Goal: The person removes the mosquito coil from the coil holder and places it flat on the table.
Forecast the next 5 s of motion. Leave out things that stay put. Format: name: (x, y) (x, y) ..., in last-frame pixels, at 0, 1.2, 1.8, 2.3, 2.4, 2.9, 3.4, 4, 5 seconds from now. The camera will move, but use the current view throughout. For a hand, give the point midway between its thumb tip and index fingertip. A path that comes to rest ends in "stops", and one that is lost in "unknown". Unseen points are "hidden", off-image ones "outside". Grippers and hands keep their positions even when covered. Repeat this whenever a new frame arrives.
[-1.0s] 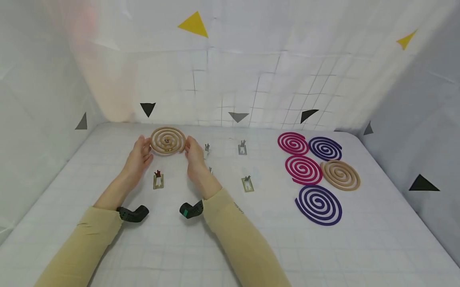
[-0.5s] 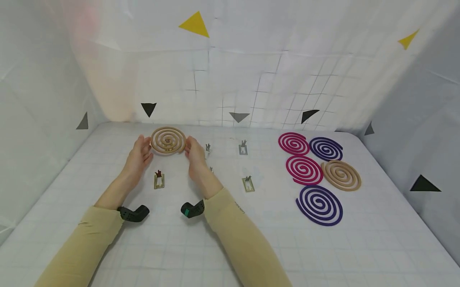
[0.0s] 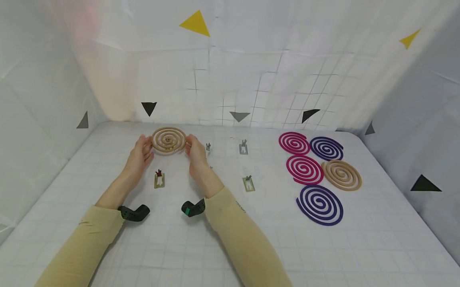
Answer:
tan mosquito coil: (169, 140) (171, 137) (177, 135) (190, 136) (192, 136) (214, 136) (233, 139) (260, 147) (302, 167)
right hand: (193, 136) (194, 132) (201, 132) (214, 133) (217, 133) (240, 133) (261, 138) (292, 147) (336, 164)

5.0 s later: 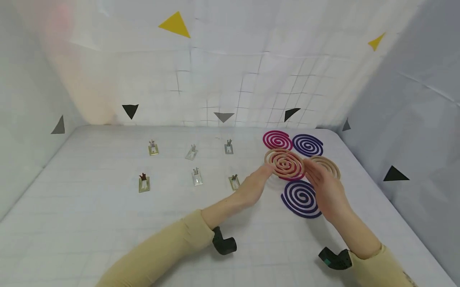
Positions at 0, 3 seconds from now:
tan mosquito coil: (285, 164) (341, 200)
right hand: (316, 160) (366, 186)

